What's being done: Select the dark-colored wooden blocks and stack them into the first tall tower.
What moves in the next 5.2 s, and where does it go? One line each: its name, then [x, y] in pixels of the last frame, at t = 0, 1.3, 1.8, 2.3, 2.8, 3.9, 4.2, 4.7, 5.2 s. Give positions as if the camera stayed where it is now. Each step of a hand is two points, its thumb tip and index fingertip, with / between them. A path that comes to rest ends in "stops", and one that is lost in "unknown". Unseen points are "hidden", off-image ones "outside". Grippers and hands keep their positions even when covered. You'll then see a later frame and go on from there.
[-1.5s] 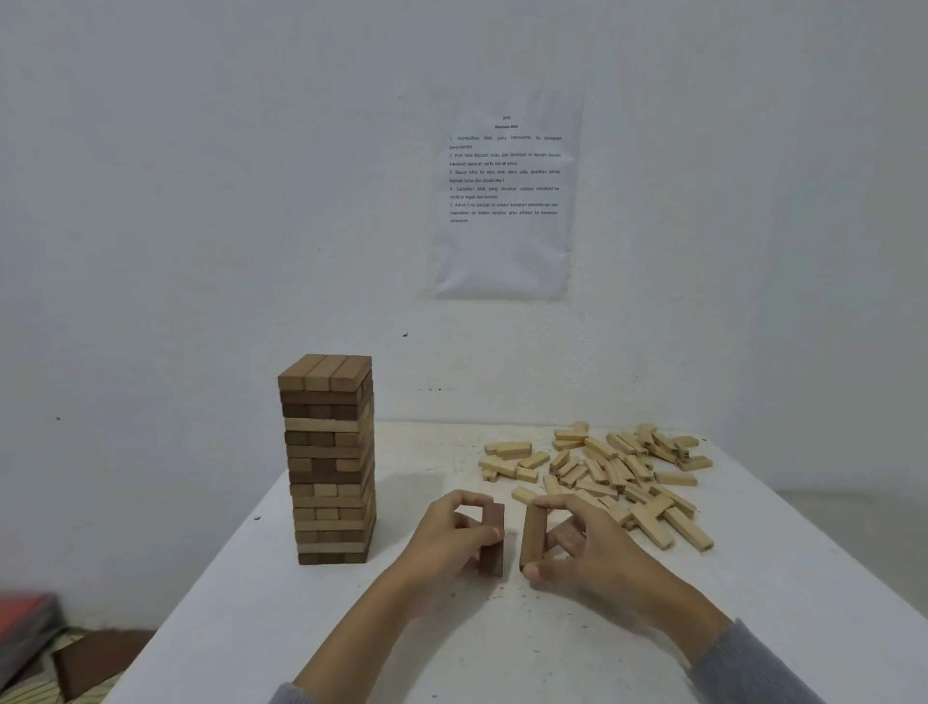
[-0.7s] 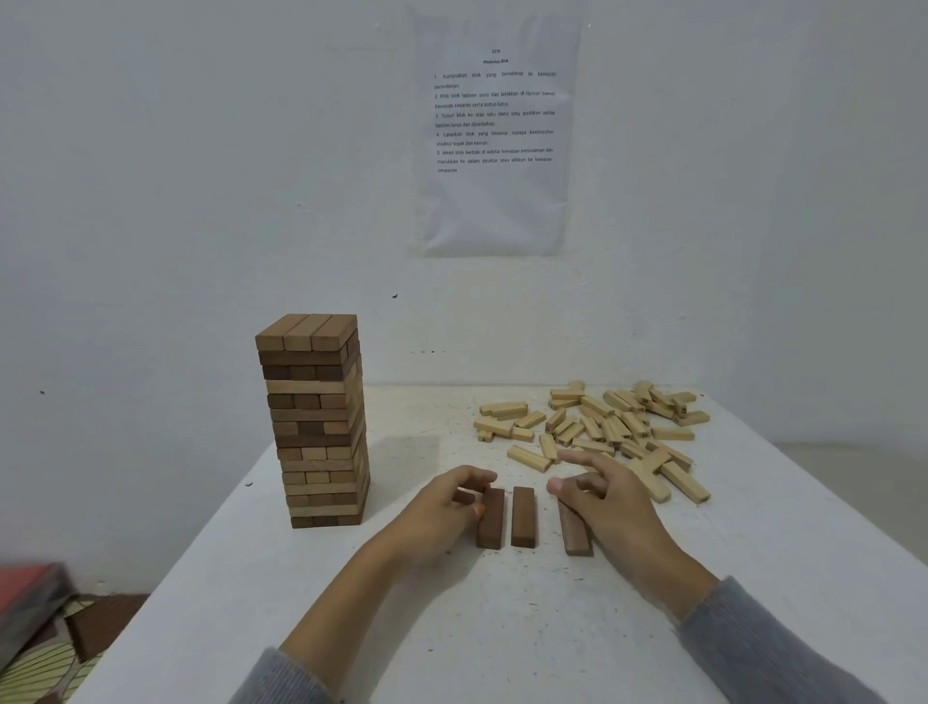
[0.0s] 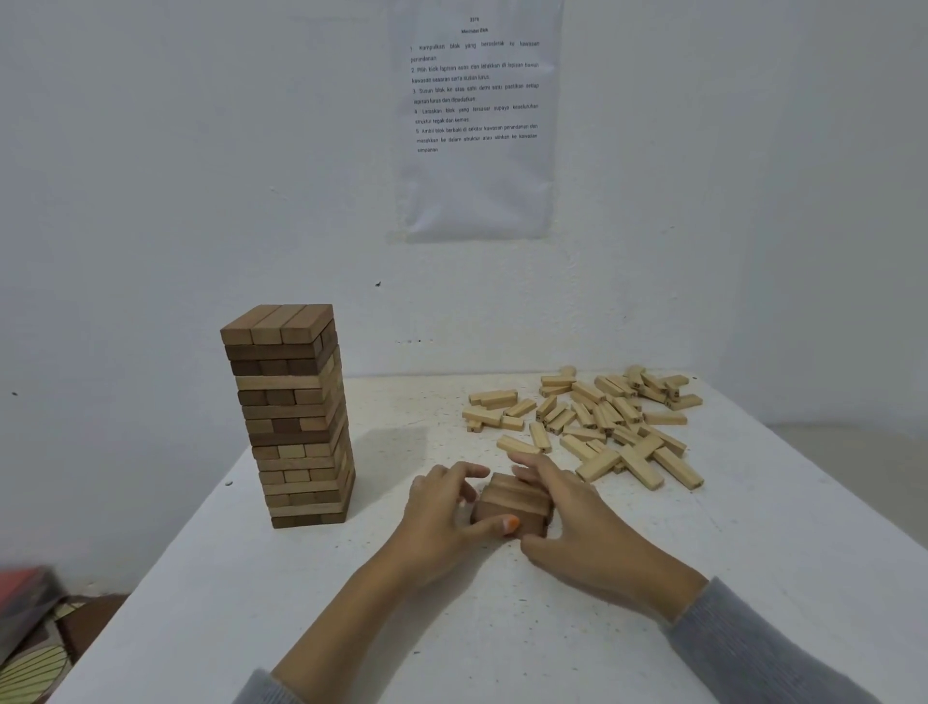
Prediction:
set of three dark wooden blocks: [515, 504] [519, 498] [519, 498] [520, 499] [521, 496] [498, 306] [415, 204] [278, 252] [279, 300]
left hand: [518, 510]/[494, 461] [515, 527]/[478, 463] [514, 515]/[514, 464] [504, 525]/[505, 492] [503, 524]/[502, 470] [477, 322]/[435, 247] [392, 211]/[349, 133] [243, 255]/[197, 170] [239, 304]/[208, 234]
right hand: [514, 535]/[503, 444] [537, 524]/[547, 456] [533, 508]/[525, 470] [532, 523]/[528, 497] [533, 528]/[526, 468] [519, 347]/[527, 274] [446, 240]/[457, 176] [291, 270]/[346, 210] [288, 316]/[331, 255]

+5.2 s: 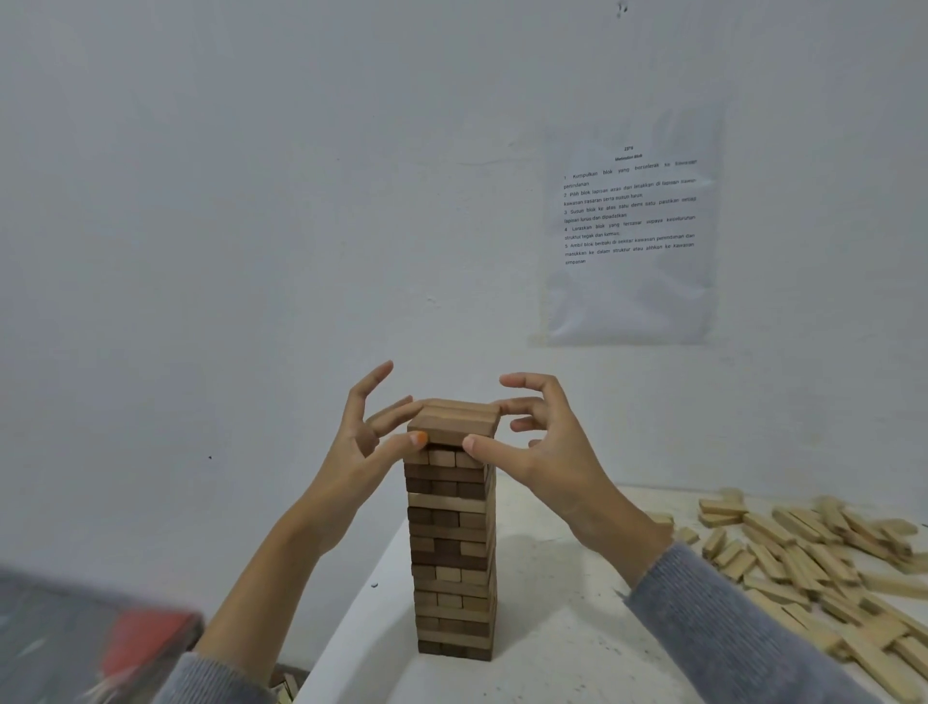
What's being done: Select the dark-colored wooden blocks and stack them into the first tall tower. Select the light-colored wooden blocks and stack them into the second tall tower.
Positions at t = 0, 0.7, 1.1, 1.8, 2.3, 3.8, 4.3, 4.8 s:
set of three dark wooden blocks: [454, 422] [448, 427] [448, 426] [449, 425] [421, 419] stops
pile of light wooden blocks: [798, 566] [798, 566] [798, 566] [798, 566] [798, 566] [795, 579] [797, 585] [793, 587]
left hand: [427, 431]/[398, 358] [396, 413]/[401, 375] [390, 401]/[427, 394] [393, 399]/[436, 395] [530, 392]/[556, 343] [761, 546]/[708, 493] [781, 533]/[748, 497] [771, 526]/[747, 504]
right hand: [462, 439]/[501, 378] [472, 426]/[498, 381] [490, 406]/[509, 389] [487, 396]/[513, 387] [603, 404]/[580, 374] [808, 502]/[806, 492] stops

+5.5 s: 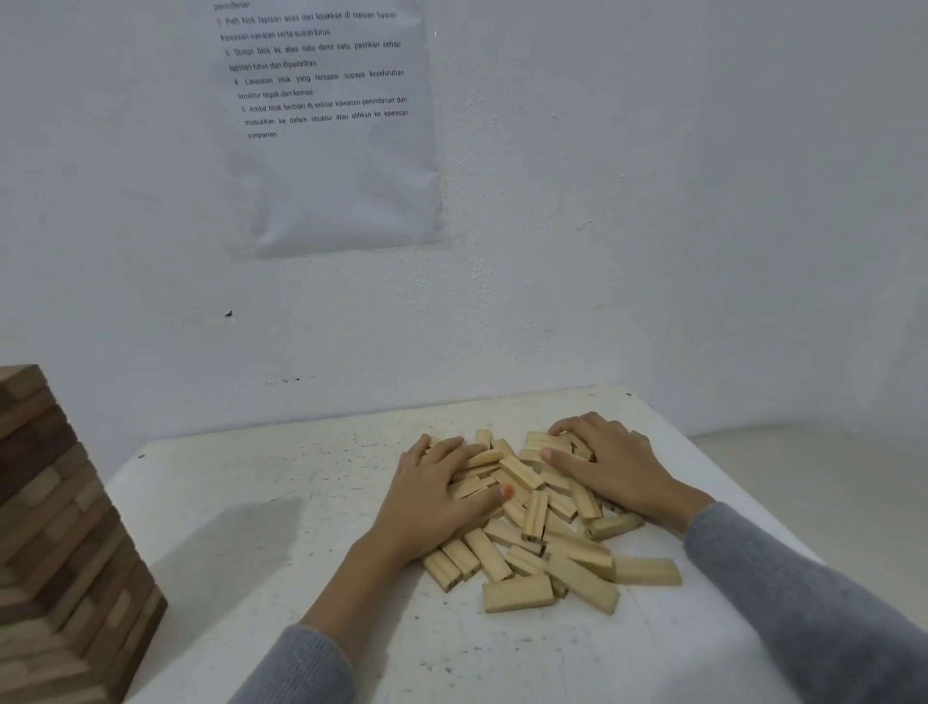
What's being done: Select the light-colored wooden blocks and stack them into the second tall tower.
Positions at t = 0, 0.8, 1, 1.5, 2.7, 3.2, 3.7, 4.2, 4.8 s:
pile of light wooden blocks: [534, 515] [653, 635] [693, 670] outside outside stops
set of three light wooden blocks: hidden hidden hidden hidden hidden hidden hidden [733, 665] outside
left hand: [509, 488]/[488, 441] [628, 601]/[599, 519] [666, 629]/[631, 538] [715, 692]/[659, 563] [913, 666]/[860, 593] [807, 592]/[817, 558] [780, 580]/[823, 569] [766, 665]/[775, 631] outside
right hand: [544, 444]/[546, 431] [683, 553]/[667, 519] [730, 586]/[710, 542] [832, 604]/[777, 608] outside outside outside outside/[915, 615] outside

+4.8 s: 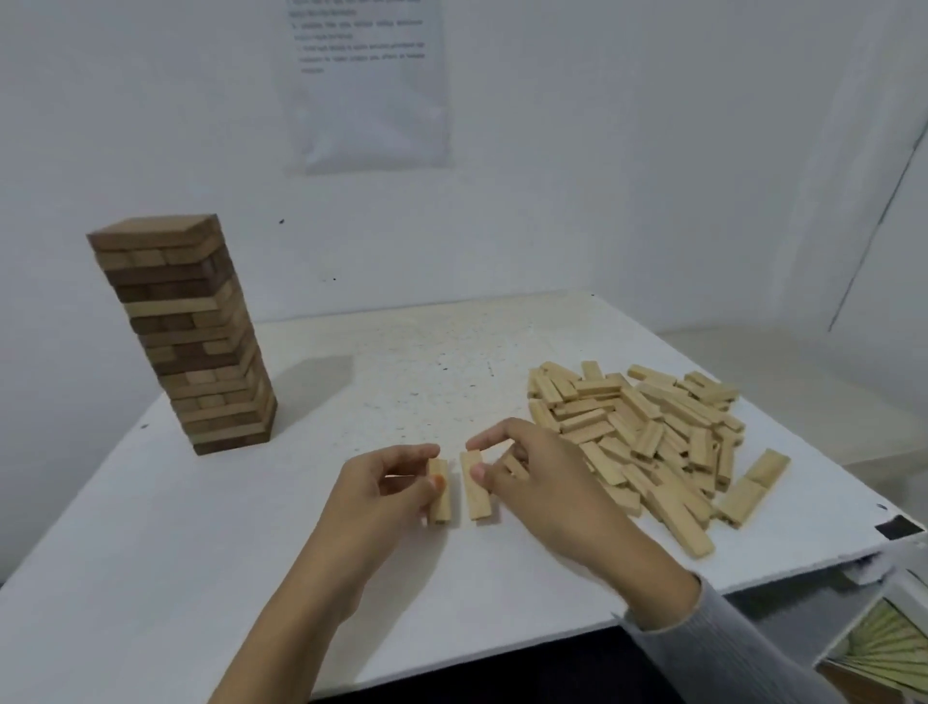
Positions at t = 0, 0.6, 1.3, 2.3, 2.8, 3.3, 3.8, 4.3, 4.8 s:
set of three light wooden blocks: [474, 485] [435, 504] [439, 500] [425, 484] [374, 426] [364, 404] stops
left hand: [434, 477]/[446, 448] [407, 497]/[418, 475] [432, 529]/[446, 521] [415, 513]/[425, 517] [367, 444]/[376, 446] [358, 415]/[368, 421] [361, 416]/[368, 418] [359, 410]/[370, 415] [350, 380]/[358, 392]
right hand: [477, 455]/[470, 443] [465, 460]/[438, 445] [456, 522]/[438, 505] [434, 515]/[438, 531] [377, 426]/[381, 446] [366, 406]/[368, 415] [364, 409]/[362, 410] [366, 411]/[363, 412] [376, 386]/[370, 382]

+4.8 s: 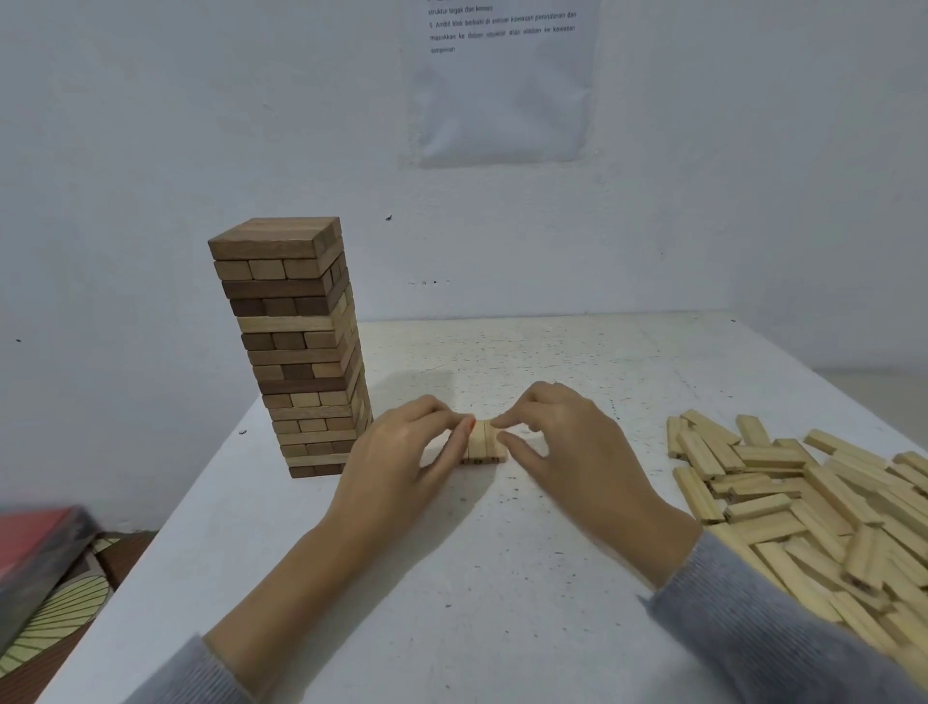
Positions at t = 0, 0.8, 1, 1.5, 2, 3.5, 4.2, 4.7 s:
set of three light wooden blocks: hidden hidden hidden hidden [863, 529] [632, 561] [587, 588] [586, 587]
left hand: [472, 420]/[475, 430] [923, 621]/outside [921, 669]/outside [826, 698]/[857, 673] [925, 544]/outside [590, 530]/[592, 484] [527, 549]/[545, 528] [529, 564]/[556, 535]
right hand: [497, 426]/[488, 419] outside outside [914, 689]/[927, 650] outside [620, 533]/[626, 500] [630, 515]/[595, 533] [592, 526]/[597, 527]

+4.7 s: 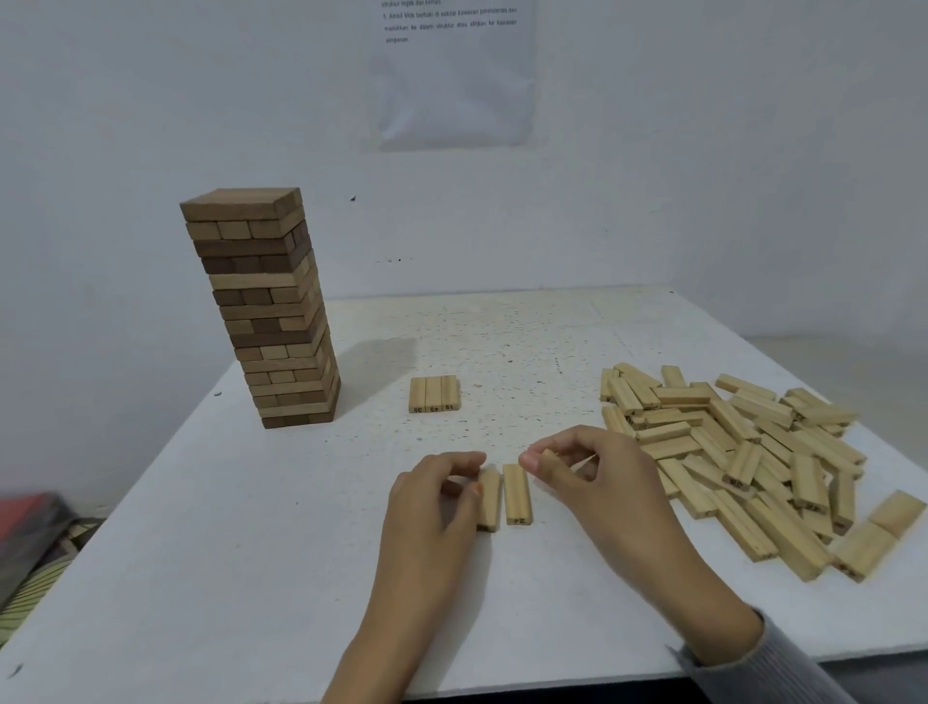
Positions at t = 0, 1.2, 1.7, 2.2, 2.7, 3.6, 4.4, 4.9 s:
set of three light wooden blocks: [515, 494] [517, 495] [520, 495] [507, 497] [505, 496] [504, 495] [482, 441] [430, 372]
left hand: [470, 481]/[492, 455] [491, 475]/[513, 449] [497, 478]/[514, 457] [474, 549]/[437, 424] [478, 544]/[461, 509] [479, 545]/[461, 505] [458, 459]/[451, 403] [408, 384]/[408, 353]
right hand: [521, 445]/[526, 447] [539, 487]/[536, 465] [485, 523]/[517, 439] [542, 529]/[549, 422] [534, 503]/[551, 481] [518, 526]/[509, 499] [500, 480]/[485, 429] [437, 403]/[431, 370]

